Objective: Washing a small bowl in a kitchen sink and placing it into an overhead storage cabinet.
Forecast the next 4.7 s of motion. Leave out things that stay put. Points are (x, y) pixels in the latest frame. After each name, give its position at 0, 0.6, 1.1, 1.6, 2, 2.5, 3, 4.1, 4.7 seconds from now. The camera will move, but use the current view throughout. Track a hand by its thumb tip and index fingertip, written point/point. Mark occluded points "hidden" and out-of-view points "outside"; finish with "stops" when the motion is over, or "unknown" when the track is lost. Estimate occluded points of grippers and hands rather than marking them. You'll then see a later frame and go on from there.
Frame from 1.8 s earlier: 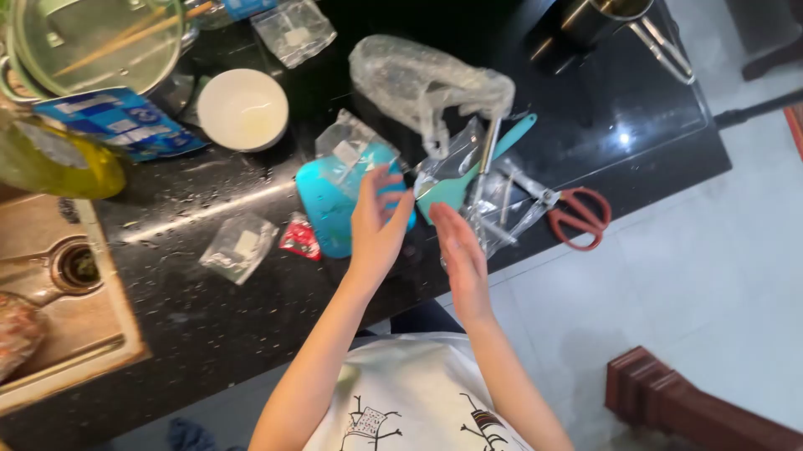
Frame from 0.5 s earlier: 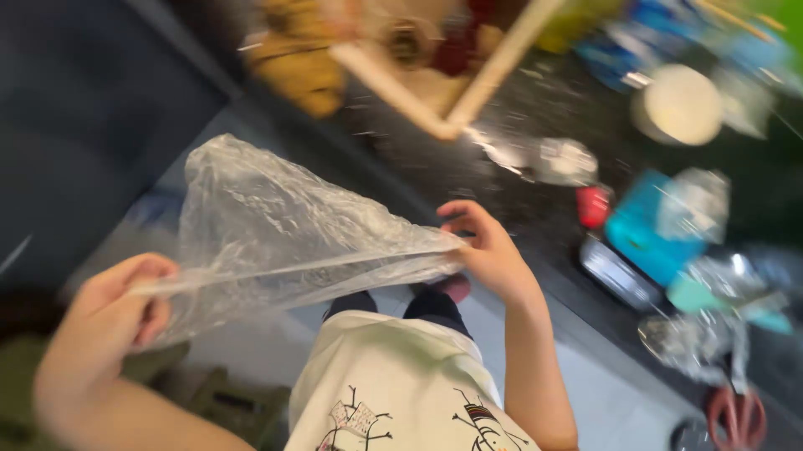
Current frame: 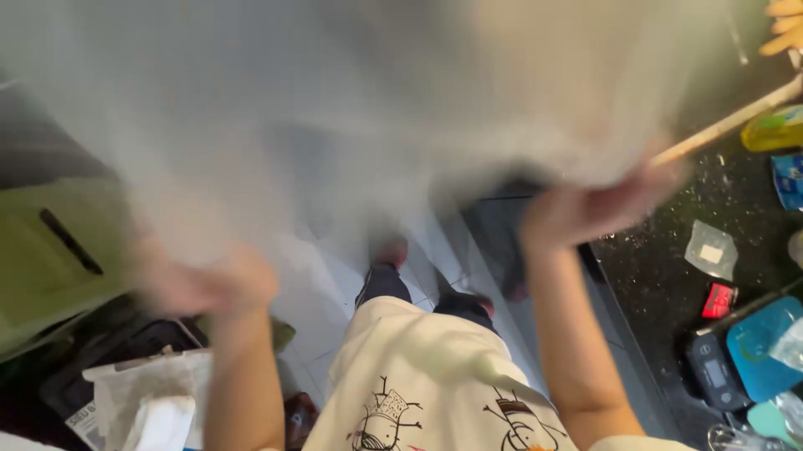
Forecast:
clear plastic carrier bag: (376, 100) (481, 261) (537, 252) (587, 284) (549, 275) (545, 279) (658, 356) (619, 394) outside
small clear wrapper with white label: (711, 249) (711, 249) (710, 267) (710, 262) (609, 316) hidden hidden hidden hidden
clear pouch with white label: (790, 345) (790, 345) (790, 345) (790, 345) (790, 345) (790, 345) (761, 359) (583, 385) hidden
wire whisk and teal spatula: (765, 423) (765, 423) (765, 423) (765, 423) (765, 423) (765, 423) (765, 423) (765, 423) outside
left hand: (263, 171)/(252, 179) (448, 248)/(453, 251) (518, 269)/(520, 259) (529, 274)/(532, 260) (511, 237)/(518, 230) (532, 271)/(544, 283) (600, 324)/(589, 336) (593, 362)/(592, 354) (610, 402)/(596, 411)
right hand: (584, 147)/(605, 154) (540, 292)/(555, 276) (662, 276)/(682, 269) (693, 278)/(700, 281) (619, 331)/(624, 329) (662, 363)/(673, 362) (757, 373)/outside (563, 408)/(587, 402) outside

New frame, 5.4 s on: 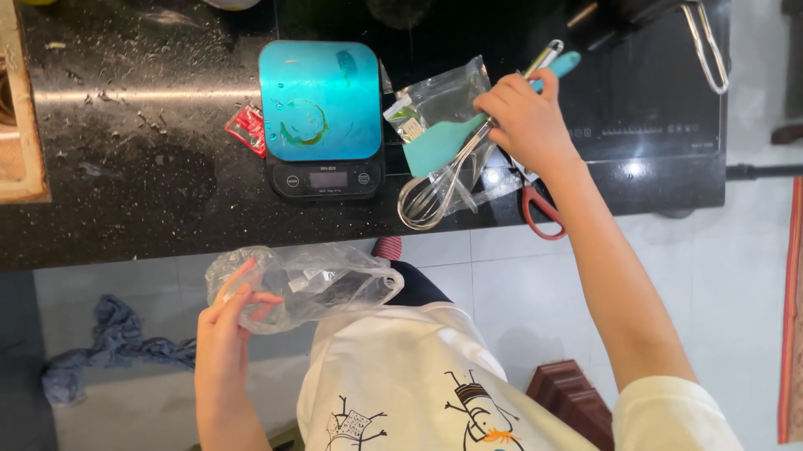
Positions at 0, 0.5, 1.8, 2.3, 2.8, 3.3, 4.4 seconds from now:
clear plastic carrier bag: (305, 286) (286, 308) outside outside outside outside outside
wire whisk and teal spatula: (467, 140) (401, 150) outside outside outside outside outside
left hand: (241, 289)/(271, 292) (212, 314)/(244, 320) outside outside outside outside outside
right hand: (487, 132)/(479, 113) (437, 166)/(431, 140) outside outside outside outside outside

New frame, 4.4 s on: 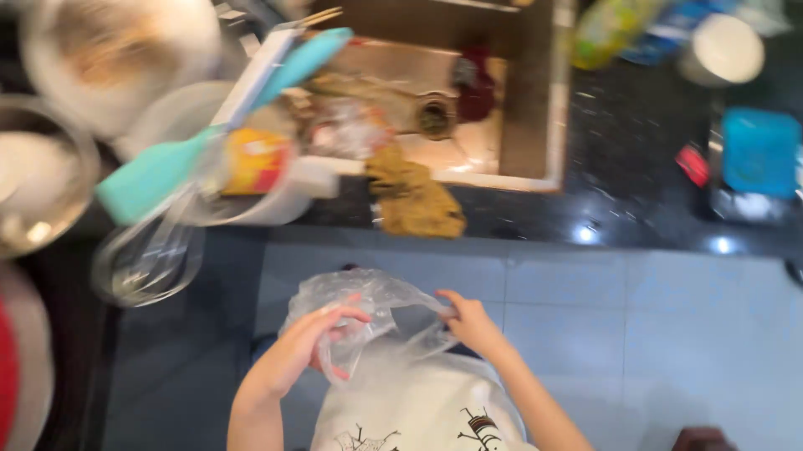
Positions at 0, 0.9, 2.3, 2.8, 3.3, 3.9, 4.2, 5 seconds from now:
clear plastic carrier bag: (366, 319) (748, 318) (778, 272) (778, 275) (777, 279) (777, 285) (782, 291) (760, 269)
large clear plastic wrapper: outside outside outside outside outside (798, 277) hidden hidden
left hand: (333, 313)/(363, 322) (725, 286)/(721, 301) (752, 250)/(753, 255) (757, 264)/(757, 267) (761, 277)/(763, 279) (778, 281)/(754, 261) (787, 298)/(766, 277) (776, 279)/(747, 261)
right hand: (450, 319)/(438, 286) (788, 327)/(797, 324) (794, 261)/(791, 254) outside (791, 227)/outside (758, 294)/(771, 291) (677, 312)/(664, 301) (800, 234)/outside

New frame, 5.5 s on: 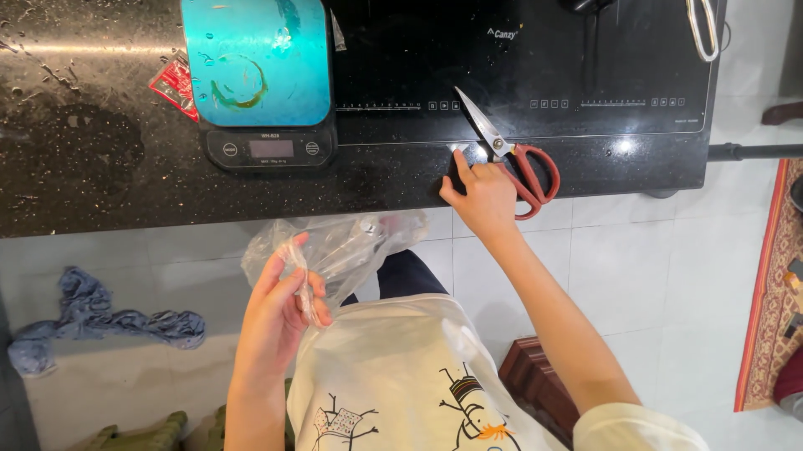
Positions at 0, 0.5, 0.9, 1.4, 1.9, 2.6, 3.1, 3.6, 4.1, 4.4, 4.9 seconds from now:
clear plastic carrier bag: (329, 251) (286, 255) (267, 260) (155, 283) (109, 278) (83, 276) (86, 279) (76, 256) (39, 288) (19, 290) outside
tiny clear plastic scrap: (457, 148) (451, 171) (424, 182) hidden hidden hidden hidden hidden hidden hidden hidden
thin clear plastic strip: (338, 31) (338, 31) (338, 31) (338, 31) (350, 54) (342, 57) (315, 44) hidden hidden hidden hidden
left hand: (296, 272)/(304, 239) (280, 269)/(290, 234) (248, 275)/(260, 239) (156, 294)/(186, 249) (78, 256)/(126, 219) (61, 245)/(113, 211) (53, 244)/(104, 209) (29, 219)/(73, 184) (32, 251)/(62, 213) outside/(32, 223) outside/(13, 266)
right hand: (448, 178)/(458, 152) (456, 182)/(458, 175) (437, 182)/(444, 179) (267, 265)/(264, 237) (340, 54)/(351, 50) (345, 57)/(357, 54) (307, 75)/(315, 71) (166, 171)/(167, 157) outside outside (166, 295)/(154, 267)

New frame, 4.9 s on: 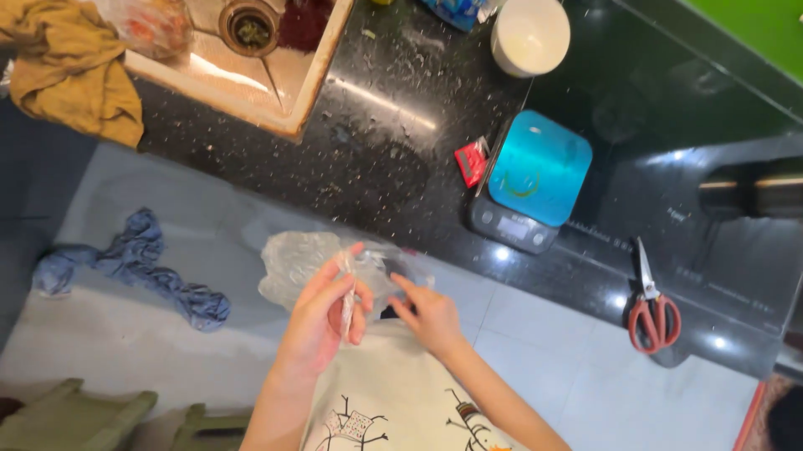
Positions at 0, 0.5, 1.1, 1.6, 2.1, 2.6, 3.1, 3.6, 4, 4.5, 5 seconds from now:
clear plastic carrier bag: (336, 272) (284, 304) (291, 303) (251, 336) (139, 378) outside outside outside (13, 286) (181, 335) (231, 238)
red sachet: (472, 162) (475, 157) (385, 234) (296, 309) (137, 367) outside outside outside (4, 272) (181, 333) (255, 224)
mustard yellow cloth: (73, 73) (73, 73) (73, 73) (73, 73) (73, 73) (73, 73) (73, 73) (120, 158) (243, 162) (455, 199) (438, 140)
left hand: (344, 279)/(361, 251) (285, 308)/(302, 274) (280, 315)/(298, 278) (240, 343)/(261, 298) (124, 385)/(147, 340) outside/(5, 306) outside outside outside/(16, 271) (140, 346)/(170, 309) (232, 251)/(255, 225)
right hand: (392, 306)/(395, 282) (470, 171)/(482, 172) (477, 160)/(478, 165) (319, 312)/(301, 300) (173, 253)/(159, 222) (53, 175)/(40, 164) (58, 311)/(48, 298) (82, 195)/(33, 132) (239, 214)/(207, 185) (431, 188)/(444, 168) (408, 134)/(424, 106)

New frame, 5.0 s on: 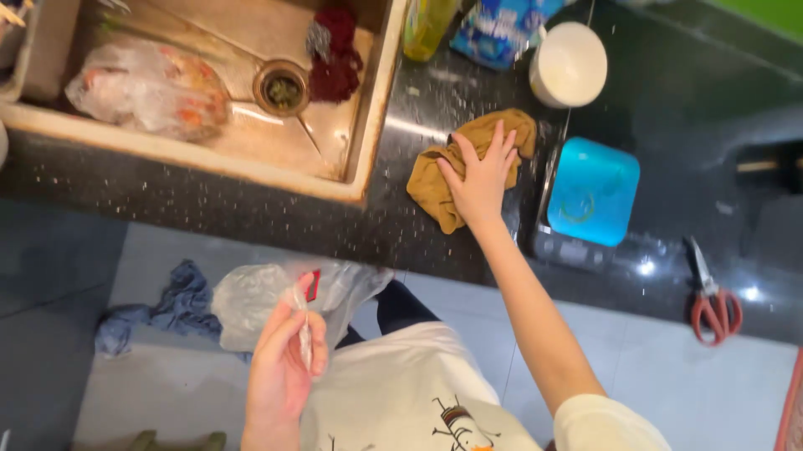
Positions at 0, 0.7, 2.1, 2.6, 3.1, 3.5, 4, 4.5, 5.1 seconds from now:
clear plastic carrier bag: (289, 301) (281, 276) (346, 274) (379, 278) (385, 274) stops
red sachet: (311, 286) (310, 276) (376, 281) (412, 282) (418, 280) stops
mustard yellow cloth: (469, 168) (418, 207) (471, 207) (486, 214) (598, 196) (565, 210) (516, 213) (566, 224) (576, 229)
blue kitchen scale: (587, 202) (587, 202) (587, 202) (587, 202) (587, 202) (609, 205) (617, 206) stops
left hand: (293, 316)/(308, 283) (273, 273)/(292, 245) (361, 272)/(370, 252) (413, 262)/(408, 264) (417, 260)/(412, 260) stops
right hand: (440, 166)/(455, 139) (400, 228)/(406, 198) (587, 253)/(607, 242) (494, 243)/(528, 213) (614, 196)/(647, 188) (580, 217)/(607, 196) (501, 237)/(519, 207) (579, 238)/(604, 220) (601, 221)/(615, 214)

